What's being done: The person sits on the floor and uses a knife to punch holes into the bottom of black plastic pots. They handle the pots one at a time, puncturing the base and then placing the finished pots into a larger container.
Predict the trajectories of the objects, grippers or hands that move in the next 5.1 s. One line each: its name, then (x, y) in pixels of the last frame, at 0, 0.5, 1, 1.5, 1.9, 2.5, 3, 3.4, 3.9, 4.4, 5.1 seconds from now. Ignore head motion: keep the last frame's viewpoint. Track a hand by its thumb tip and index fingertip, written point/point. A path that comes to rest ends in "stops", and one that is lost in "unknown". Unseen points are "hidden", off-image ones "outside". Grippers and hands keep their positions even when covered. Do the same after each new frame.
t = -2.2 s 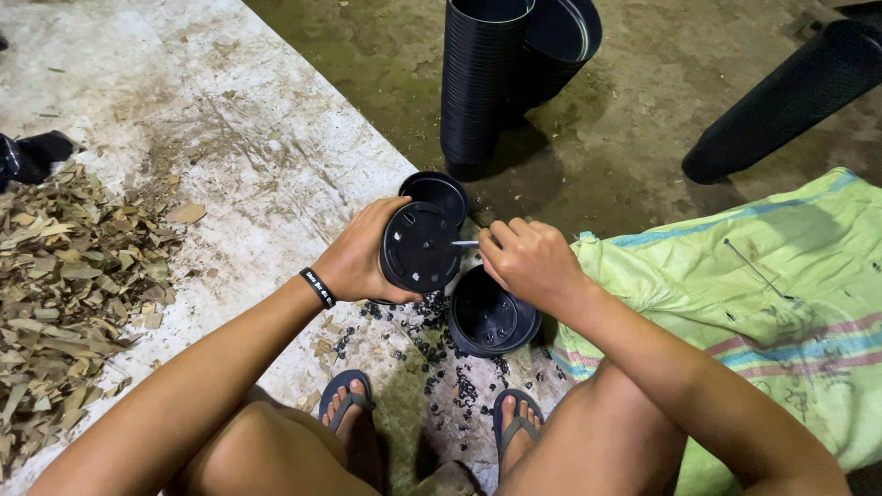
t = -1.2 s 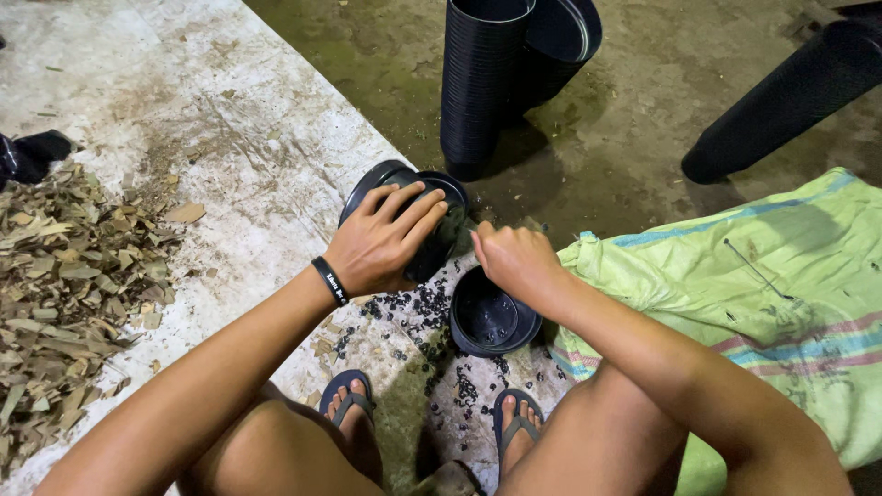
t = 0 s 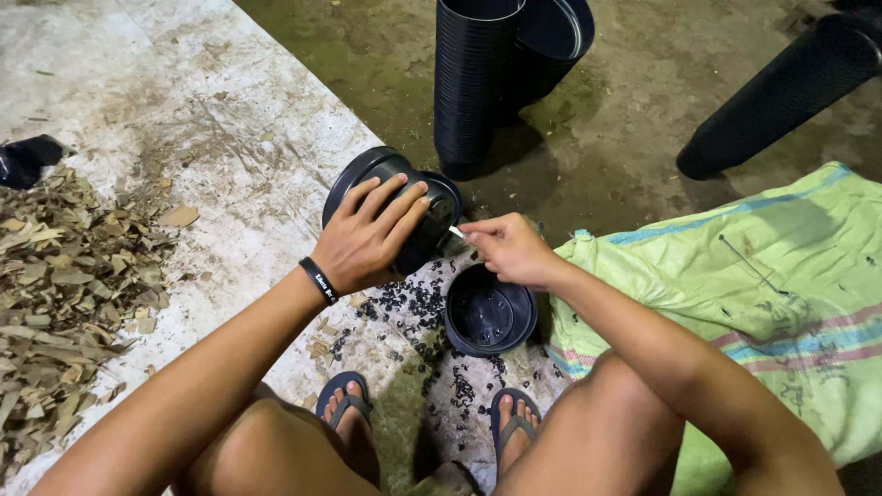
small knife: (464, 237) (468, 229) (468, 236) (477, 229) (474, 236) (475, 238) (479, 231) (459, 261) (458, 262) (444, 268) (439, 262)
black plastic pot: (391, 211) (390, 208) (396, 217) (393, 211) (404, 219) (405, 223) (407, 227) (407, 228) (406, 229) (414, 235) (413, 235)
left hand: (403, 255)/(424, 194) (407, 266)/(417, 190) (406, 251)/(433, 218) (415, 274)/(398, 178) (410, 270)/(380, 170) (414, 274)/(389, 175) (414, 281)/(392, 180) (414, 281)/(392, 182) (414, 284)/(392, 182) (417, 287)/(401, 186) (425, 285)/(405, 187)
right hand: (470, 236)/(455, 230) (470, 240)/(473, 233) (473, 237)/(472, 257) (487, 225)/(474, 247) (479, 249)/(481, 238) (478, 248)/(483, 241) (482, 243)/(485, 234) (468, 271)/(469, 259) (468, 273)/(471, 261) (457, 284)/(449, 260) (452, 274)/(446, 248)

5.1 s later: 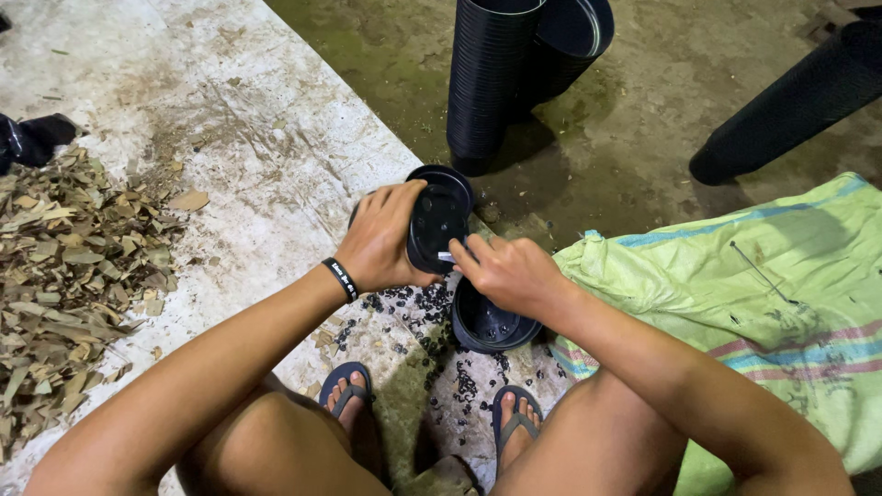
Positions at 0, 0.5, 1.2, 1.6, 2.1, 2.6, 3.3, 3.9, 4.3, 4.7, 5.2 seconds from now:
small knife: (451, 256) (460, 252) (454, 247) (460, 244) (451, 250) (464, 247) (485, 229) (500, 193) (536, 182) (543, 184) (541, 191)
black plastic pot: (426, 227) (413, 200) (400, 187) (400, 180) (408, 185) (408, 183) (414, 199) (461, 221) (466, 184) (429, 174) (431, 203)
left hand: (435, 279)/(420, 179) (423, 264)/(448, 183) (429, 246)/(420, 157) (434, 234)/(418, 154) (421, 218)/(438, 176) (437, 247)/(421, 166) (429, 251)/(381, 148) (471, 285)/(450, 167) (449, 212)/(444, 183) (439, 209)/(443, 186) (478, 346)/(482, 317)
right hand: (464, 268)/(458, 242) (459, 247)/(462, 270) (460, 242)/(453, 252) (462, 262)/(460, 250) (458, 258)/(464, 267) (473, 242)/(465, 270) (487, 245)/(488, 238) (453, 261)/(490, 185) (499, 205)/(521, 190) (508, 205)/(529, 191) (512, 210)/(531, 200)

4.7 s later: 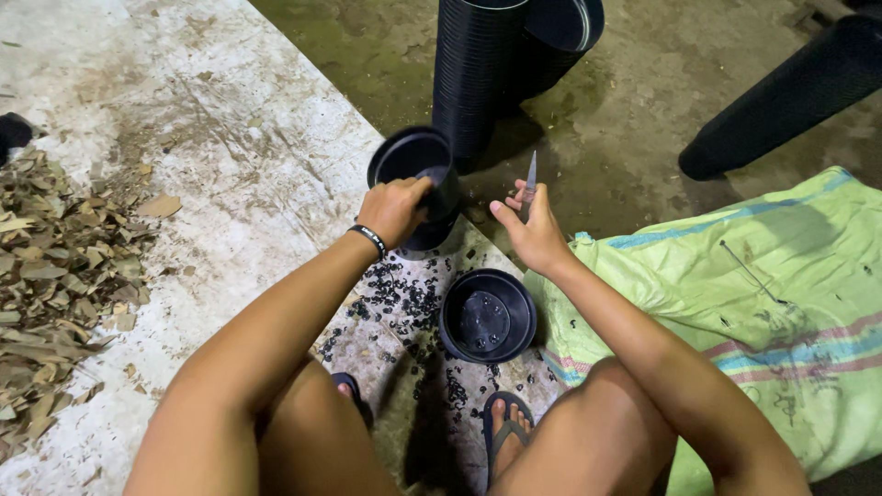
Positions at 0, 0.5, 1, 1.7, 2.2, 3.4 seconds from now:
small knife: (531, 185) (529, 191) (521, 188) (516, 188) (514, 188) (495, 222)
black plastic pot: (413, 175) (416, 205) (416, 205) (416, 205) (416, 205) hidden
black plastic pot: (488, 316) (488, 316) (485, 311) (481, 308) (481, 314) (403, 214)
left hand: (425, 211)/(428, 187) (467, 351)/(470, 321) (471, 367)/(466, 349) (475, 350)/(465, 342) (464, 358)/(456, 355) (360, 171)/(377, 189)
right hand: (496, 207)/(517, 191) (500, 211)/(519, 200) (491, 211)/(511, 197) (490, 214)/(506, 204) (489, 213)/(507, 203) (493, 231)/(489, 226)

